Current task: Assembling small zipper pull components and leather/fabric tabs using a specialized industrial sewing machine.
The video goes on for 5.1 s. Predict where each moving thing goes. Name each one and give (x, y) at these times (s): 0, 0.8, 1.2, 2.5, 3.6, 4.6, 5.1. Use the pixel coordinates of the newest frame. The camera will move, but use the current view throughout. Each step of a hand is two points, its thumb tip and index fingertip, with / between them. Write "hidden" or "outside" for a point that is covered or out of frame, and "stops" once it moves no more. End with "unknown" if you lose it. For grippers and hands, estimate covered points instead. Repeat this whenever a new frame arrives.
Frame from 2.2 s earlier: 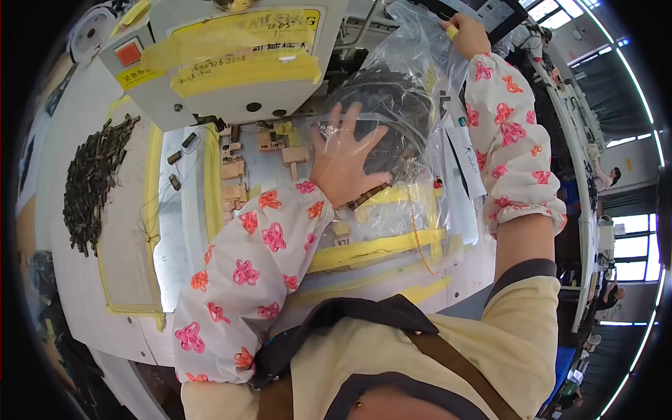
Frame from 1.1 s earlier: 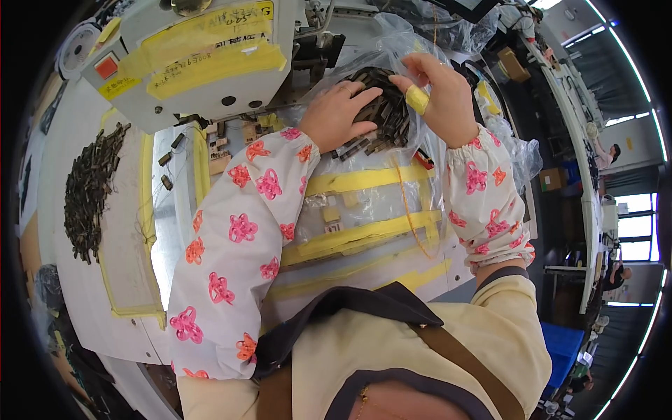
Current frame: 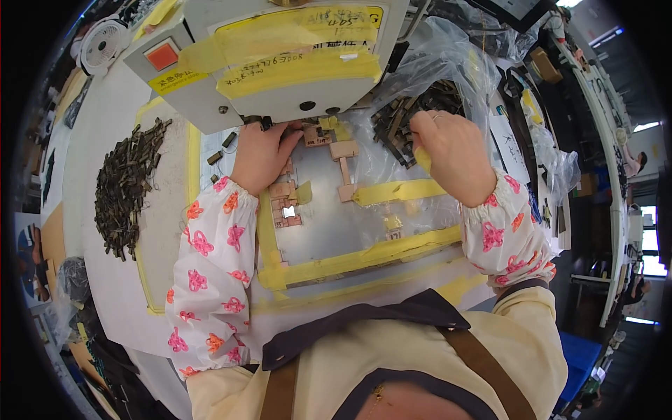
dark olive fabric tab: hidden (331, 132) (332, 128) (323, 131) (323, 132) (318, 121) (291, 131)
left hand: (291, 133)/(293, 121) (283, 143)/(300, 135) (297, 147)/(323, 133) (292, 146)/(313, 135) (288, 149)/(309, 134) (292, 138)/(309, 127) (246, 142)/(252, 127)
right hand: (421, 141)/(424, 132) (361, 138)/(346, 129) (358, 137)/(343, 128) (350, 136)/(338, 131) (347, 140)/(339, 136) (344, 133)/(333, 130) (406, 140)/(397, 129)

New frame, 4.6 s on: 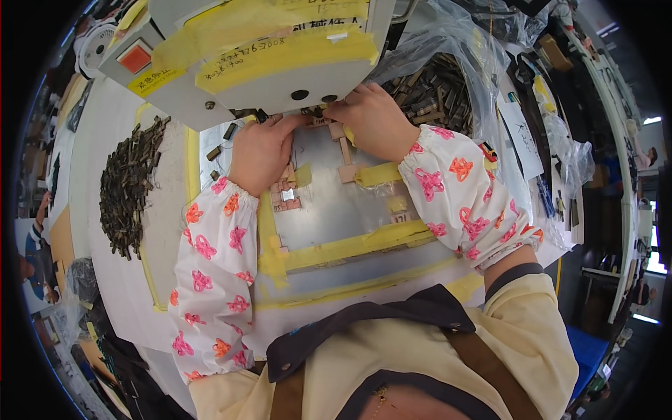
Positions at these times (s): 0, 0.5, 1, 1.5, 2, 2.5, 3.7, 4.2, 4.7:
dark olive fabric tab: (317, 112) (290, 124) hidden hidden hidden hidden hidden hidden hidden
dark olive fabric tab: hidden hidden hidden (356, 126) (337, 127) (337, 130) (333, 126) (324, 122) (332, 125)
left hand: (290, 131)/(307, 119) (244, 137)/(250, 122) (298, 129)/(304, 115) (298, 129)/(293, 125) (287, 131)/(289, 121) (289, 130)/(286, 123) (302, 144)/(324, 128) (293, 144)/(314, 127) (294, 146)/(321, 126)
right hand: (345, 123)/(333, 120) (409, 129)/(399, 117) (410, 118)/(406, 111) (377, 123)/(371, 114) (356, 118)/(350, 107) (362, 124)/(349, 115) (348, 125)/(335, 114) (348, 128)/(335, 122) (351, 130)/(337, 123)

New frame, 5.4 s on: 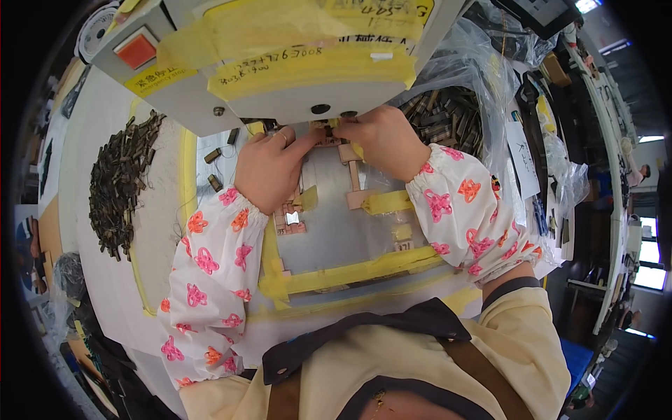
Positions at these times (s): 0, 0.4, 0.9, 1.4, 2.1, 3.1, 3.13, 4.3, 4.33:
left hand: (296, 150)/(325, 130) (290, 142)/(314, 127) (290, 141)/(313, 127) (293, 139)/(310, 126) (274, 148)/(272, 128) (299, 122)/(295, 111) (293, 122)/(287, 112) (299, 148)/(323, 134) (299, 148)/(323, 134)
right hand: (355, 139)/(344, 135) (353, 132)/(343, 128) (350, 132)/(346, 130) (349, 134)/(348, 133) (430, 117)/(427, 110) (358, 135)/(357, 133) (354, 133)/(353, 131) (351, 135)/(344, 129) (350, 136)/(343, 129)

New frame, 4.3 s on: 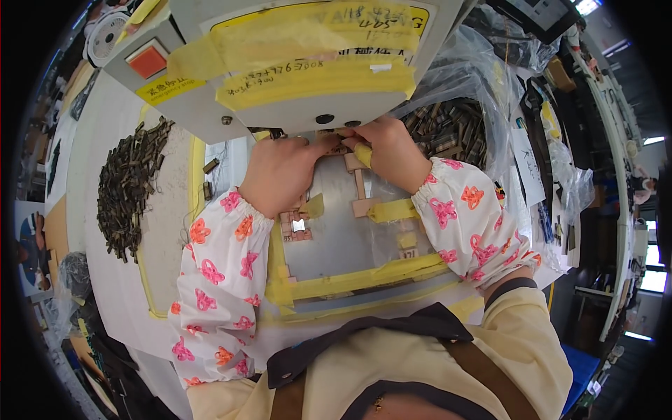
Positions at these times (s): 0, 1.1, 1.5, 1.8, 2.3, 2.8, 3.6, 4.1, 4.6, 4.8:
dark olive fabric tab: (341, 141) (338, 145) (334, 138) (332, 135) (328, 132) (310, 133) hidden hidden hidden hidden
left hand: (306, 157)/(329, 143) (307, 158)/(326, 139) (293, 156)/(315, 137) (293, 156)/(314, 137) (295, 154)/(313, 138) (245, 160)/(255, 147) (318, 137)/(320, 128) (321, 138)/(322, 126) (332, 151)/(332, 133) (328, 155)/(321, 143)
right hand: (356, 145)/(349, 139) (361, 150)/(353, 144) (357, 145)/(355, 141) (357, 150)/(356, 144) (354, 146)/(349, 140) (417, 154)/(413, 144) (456, 131)/(451, 124) (460, 123)/(455, 114) (457, 121)/(455, 116) (450, 125)/(448, 121)

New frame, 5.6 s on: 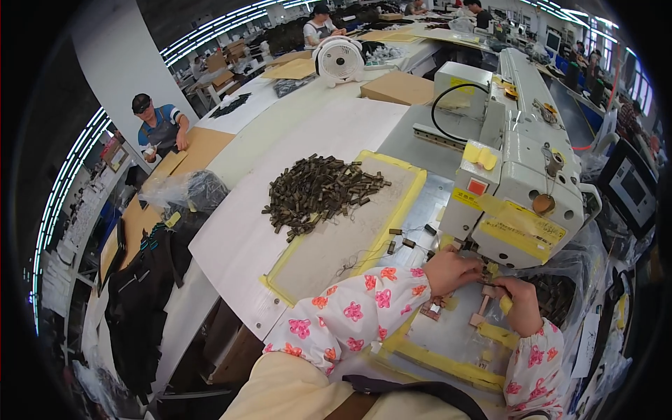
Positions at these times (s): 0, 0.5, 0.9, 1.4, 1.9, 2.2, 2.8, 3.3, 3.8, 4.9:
dark olive fabric tab: (489, 281) (489, 280) (484, 282) (486, 273) (485, 275) (484, 272) (481, 272) (483, 276) (487, 266) (460, 252)
left hand: (475, 275)/(475, 271) (471, 275)/(476, 271) (454, 263)/(468, 260) (462, 266)/(471, 264) (458, 272)/(474, 271) (459, 272)/(478, 271) (457, 274)/(476, 271) (460, 278)/(476, 272) (464, 269)/(475, 265) (432, 240)/(436, 236)
right hand: (500, 292)/(499, 286) (497, 286)/(500, 283) (501, 290)/(499, 286) (504, 288)/(498, 279) (500, 285)/(497, 276) (494, 280)/(488, 270) (493, 283)/(486, 274) (494, 289)/(488, 280) (501, 284)/(493, 273) (510, 296)/(509, 281)

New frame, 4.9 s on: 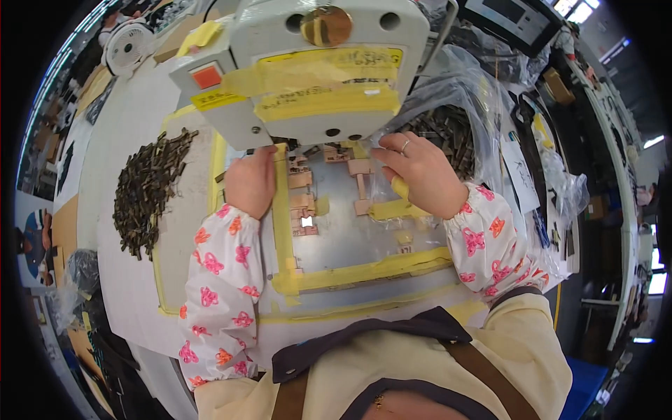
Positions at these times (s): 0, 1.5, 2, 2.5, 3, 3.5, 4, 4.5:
left hand: (272, 158)/(274, 151) (314, 174)/(332, 159) (313, 174)/(332, 158) (318, 175)/(341, 161) (311, 177)/(329, 163) (311, 175)/(340, 157) (310, 174)/(336, 163) (305, 172)/(328, 152)
right hand: (396, 169)/(383, 154) (376, 166)/(369, 155) (380, 163)/(370, 157) (363, 161)/(356, 154) (369, 164)/(357, 157) stops

